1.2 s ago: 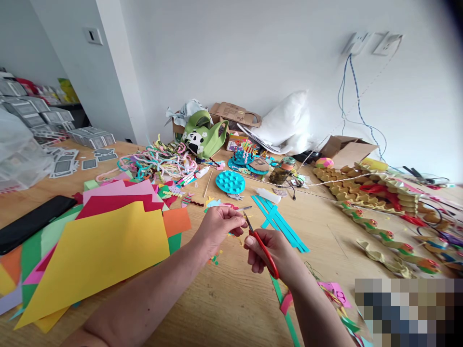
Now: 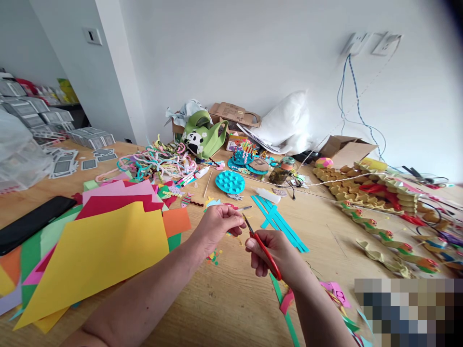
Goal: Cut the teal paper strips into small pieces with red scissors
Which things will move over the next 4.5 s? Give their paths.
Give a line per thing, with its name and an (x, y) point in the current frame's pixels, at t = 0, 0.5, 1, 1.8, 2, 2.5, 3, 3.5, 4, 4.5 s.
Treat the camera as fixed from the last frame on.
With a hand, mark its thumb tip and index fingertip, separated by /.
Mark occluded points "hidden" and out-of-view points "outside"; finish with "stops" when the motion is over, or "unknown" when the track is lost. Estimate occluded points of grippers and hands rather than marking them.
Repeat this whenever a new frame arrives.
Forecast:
red-handled scissors: (263, 247) (263, 248) (264, 249) (266, 252) (273, 248) (294, 274) (304, 282) (316, 293) (312, 293) (311, 293)
left hand: (246, 220)/(245, 222) (246, 221)/(245, 224) (246, 223)/(245, 225) (244, 223)/(244, 226) (242, 232)/(240, 233) (207, 246)/(210, 250) (204, 244)/(210, 246) (197, 257)/(211, 258) (200, 261)/(212, 261) (201, 258)/(209, 263)
right hand: (241, 242)/(251, 253) (240, 243)/(252, 254) (241, 245)/(254, 256) (242, 247)/(255, 257) (250, 244)/(263, 256) (269, 270)/(297, 281) (278, 273)/(311, 286) (288, 282)/(318, 294) (281, 284)/(313, 292) (284, 286)/(310, 292)

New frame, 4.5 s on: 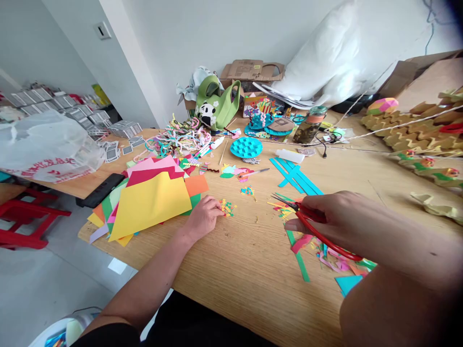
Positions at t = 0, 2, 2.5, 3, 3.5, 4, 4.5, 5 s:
red-handled scissors: (313, 226) (251, 231) (258, 245) (252, 244) (255, 251) (302, 263) (297, 255) (379, 285)
red paper strip: (302, 243) (302, 243) (302, 243) (302, 243) (302, 243) (302, 243) (312, 237) (330, 244)
left hand: (218, 211)/(226, 215) (207, 213)/(220, 196) (214, 212)/(220, 196) (223, 207)/(219, 191) (213, 209)/(223, 202) (225, 219)/(234, 212) (219, 210)/(224, 205) (223, 212)/(226, 205)
right hand: (284, 220)/(314, 227) (238, 223)/(244, 230) (249, 232)/(251, 237) (245, 231)/(250, 243) (250, 236)/(252, 243) (305, 262)/(301, 261) (302, 250)/(300, 253) (348, 257)/(345, 255)

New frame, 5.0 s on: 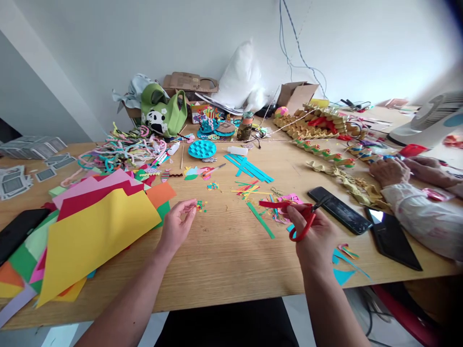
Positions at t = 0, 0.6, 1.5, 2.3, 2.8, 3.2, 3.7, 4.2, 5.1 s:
red-handled scissors: (305, 218) (262, 235) (256, 221) (332, 229) (328, 244) (354, 231) (268, 212) (224, 202) (226, 205)
teal paper strip with slanted end: hidden hidden hidden hidden (310, 241) (328, 223) (247, 209) (205, 198) (204, 202)
red paper strip: (276, 204) (245, 225) (230, 234) (230, 227) (233, 228) (268, 228) hidden hidden (273, 229)
left hand: (196, 210)/(196, 203) (238, 230)/(236, 233) (235, 234)/(229, 239) (230, 230)/(227, 235) (235, 231)/(232, 236) (266, 228)/(263, 235) (256, 222)/(251, 223) (210, 206)/(209, 210) (207, 203)/(207, 208)
right hand: (287, 208)/(286, 208) (243, 229)/(246, 225) (238, 223)/(245, 219) (320, 228)/(327, 234) (324, 246)/(329, 250) (331, 229)/(339, 228) (253, 215)/(258, 213) (210, 208)/(215, 206) (212, 207)/(218, 206)

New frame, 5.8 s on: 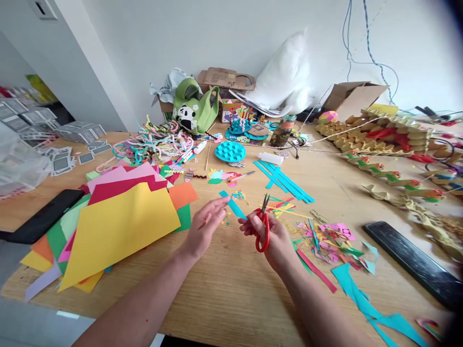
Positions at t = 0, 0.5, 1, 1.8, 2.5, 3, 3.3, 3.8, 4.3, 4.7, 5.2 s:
red-handled scissors: (263, 226) (260, 227) (267, 223) (241, 234) (235, 236) (249, 215) (251, 215) (243, 210) (274, 226) (279, 248) (240, 224)
teal paper strip with slanted end: (234, 206) (238, 220) (236, 214) (204, 200) (208, 204) (204, 202) (201, 200) (199, 200) (199, 200) (200, 200) (204, 202)
left hand: (224, 211)/(229, 199) (232, 219)/(234, 206) (231, 214)/(227, 202) (214, 203)/(213, 205) (217, 205)/(217, 207) (213, 203)/(213, 206) (210, 201)/(210, 204) (208, 200)/(208, 204) (208, 201)/(207, 205) (208, 201)/(207, 205) (213, 202)/(212, 205)
right hand: (250, 216)/(246, 221) (246, 224)/(247, 230) (252, 217)/(254, 218) (224, 226)/(230, 240) (221, 225)/(223, 242) (251, 211)/(249, 211) (250, 211)/(247, 209) (240, 209)/(236, 207) (269, 222)/(263, 224) (269, 239)/(262, 238) (223, 215)/(230, 231)

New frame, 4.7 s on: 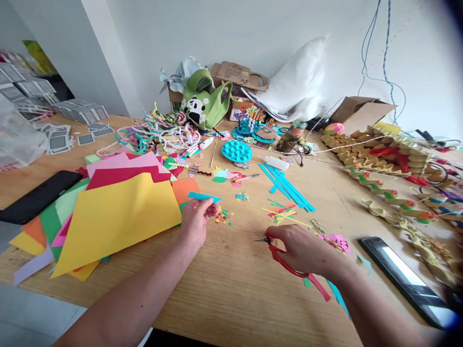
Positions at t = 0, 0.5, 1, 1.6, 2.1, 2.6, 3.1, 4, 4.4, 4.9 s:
red-handled scissors: (279, 253) (246, 225) (238, 232) (238, 232) (238, 232) (239, 233) (254, 219) (252, 220) (253, 219) (244, 230)
teal paper strip with slanted end: (205, 198) (209, 199) (215, 204) (214, 205) (214, 206) (214, 206) (217, 207) (219, 210) (220, 210) (212, 204)
left hand: (214, 199)/(212, 203) (219, 201)/(217, 203) (225, 207)/(223, 211) (226, 208)/(225, 214) (225, 208)/(225, 212) (225, 208)/(224, 213) (227, 208)/(227, 212) (227, 205)/(229, 211) (229, 206)/(230, 212) (219, 199)/(221, 205)
right hand: (270, 243)/(263, 241) (229, 215)/(233, 232) (223, 222)/(227, 238) (223, 222)/(226, 238) (225, 220)/(227, 237) (225, 220)/(227, 238) (237, 212)/(238, 214) (234, 214)/(240, 215) (235, 214)/(241, 214) (229, 218)/(232, 236)

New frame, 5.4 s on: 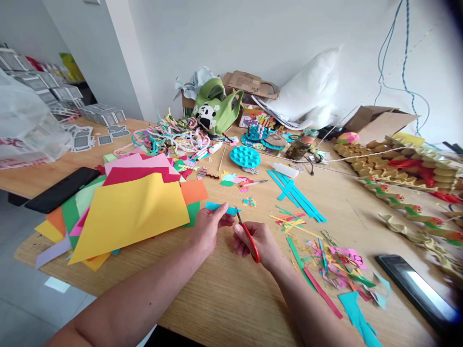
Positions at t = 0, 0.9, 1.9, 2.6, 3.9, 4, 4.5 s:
teal paper strip with slanted end: (221, 208) (222, 206) (222, 207) (222, 205) (226, 202) (228, 200) (231, 199)
left hand: (230, 205)/(231, 211) (236, 212)/(236, 216) stops

